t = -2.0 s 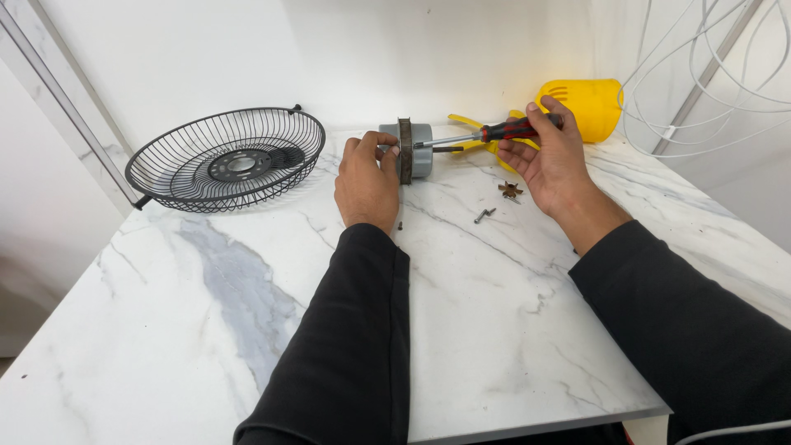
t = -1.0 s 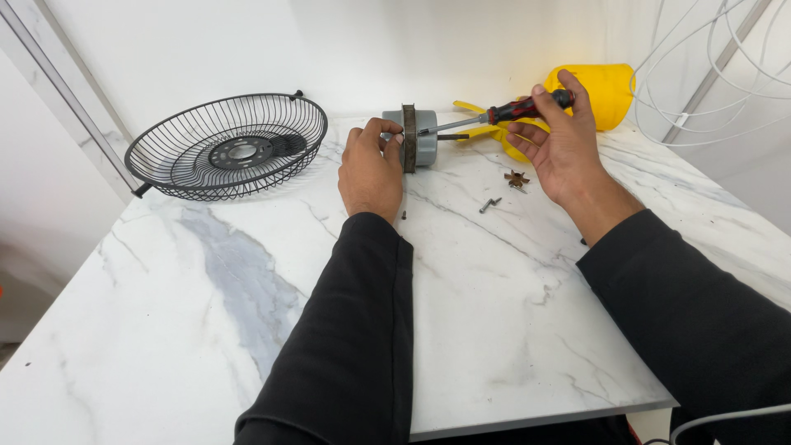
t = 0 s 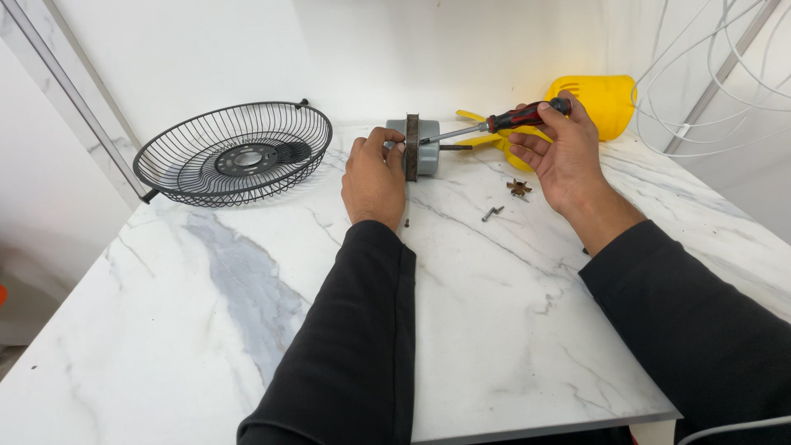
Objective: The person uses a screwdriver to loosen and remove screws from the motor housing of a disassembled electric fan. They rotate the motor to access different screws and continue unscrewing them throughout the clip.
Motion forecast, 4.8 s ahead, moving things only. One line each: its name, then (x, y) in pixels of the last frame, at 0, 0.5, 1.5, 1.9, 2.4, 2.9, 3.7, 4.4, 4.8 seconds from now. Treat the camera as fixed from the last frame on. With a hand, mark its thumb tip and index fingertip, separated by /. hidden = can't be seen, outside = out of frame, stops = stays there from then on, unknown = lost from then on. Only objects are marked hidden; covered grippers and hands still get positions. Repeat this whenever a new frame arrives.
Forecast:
red and black screwdriver: (496, 124) (495, 124) (495, 124) (495, 123) (494, 124) (492, 125) (510, 129) stops
left hand: (396, 147)/(398, 143) (397, 147)/(398, 143) (396, 147)/(398, 143) (396, 148)/(398, 145) (396, 148)/(398, 145) (393, 147)/(397, 144) (416, 144)/(394, 141) (395, 143)/(386, 137) (413, 146)/(391, 143)
right hand: (543, 102)/(546, 94) (543, 104)/(558, 90) (547, 99)/(551, 89) (548, 101)/(555, 88) (545, 104)/(554, 90) (537, 109)/(549, 96) (568, 106)/(557, 117) stops

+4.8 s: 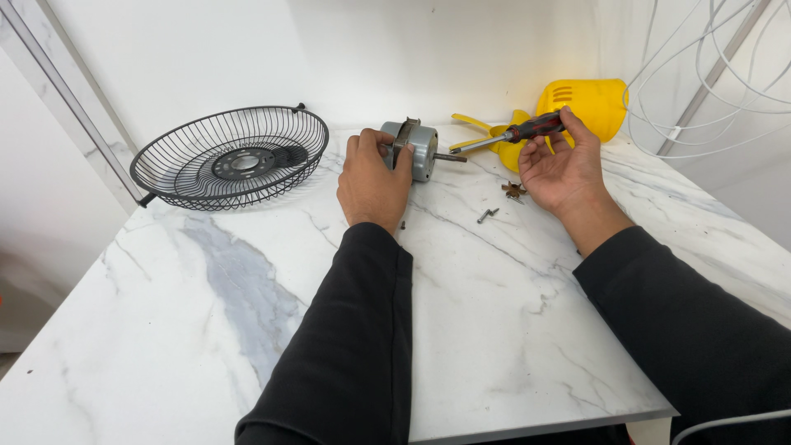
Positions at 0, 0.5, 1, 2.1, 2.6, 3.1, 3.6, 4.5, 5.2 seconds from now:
red and black screwdriver: (510, 135) (510, 133) (511, 134) (495, 132) stops
right hand: (565, 107)/(549, 122) (575, 107)/(546, 122) (575, 105)/(548, 124) (558, 112)/(541, 119) (557, 112)/(540, 119) (553, 115)/(539, 121) (554, 114)/(539, 121) (552, 114)/(539, 121) (543, 111)/(552, 102)

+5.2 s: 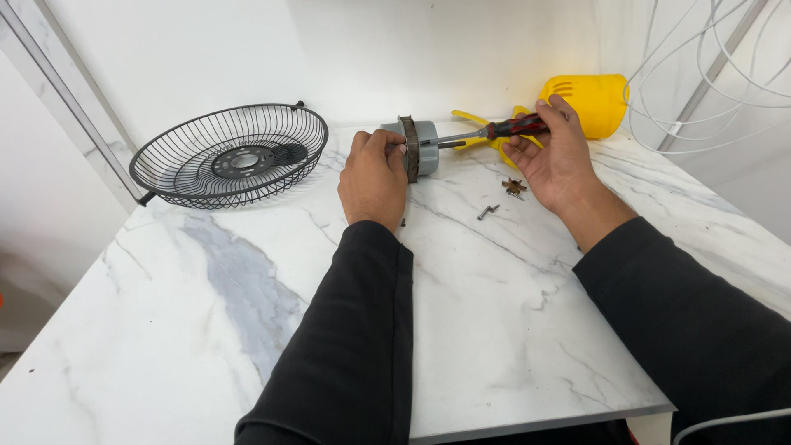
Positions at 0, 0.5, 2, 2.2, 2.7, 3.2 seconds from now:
right hand: (542, 107)/(551, 97) (538, 103)/(548, 97) (530, 107)/(556, 94) stops

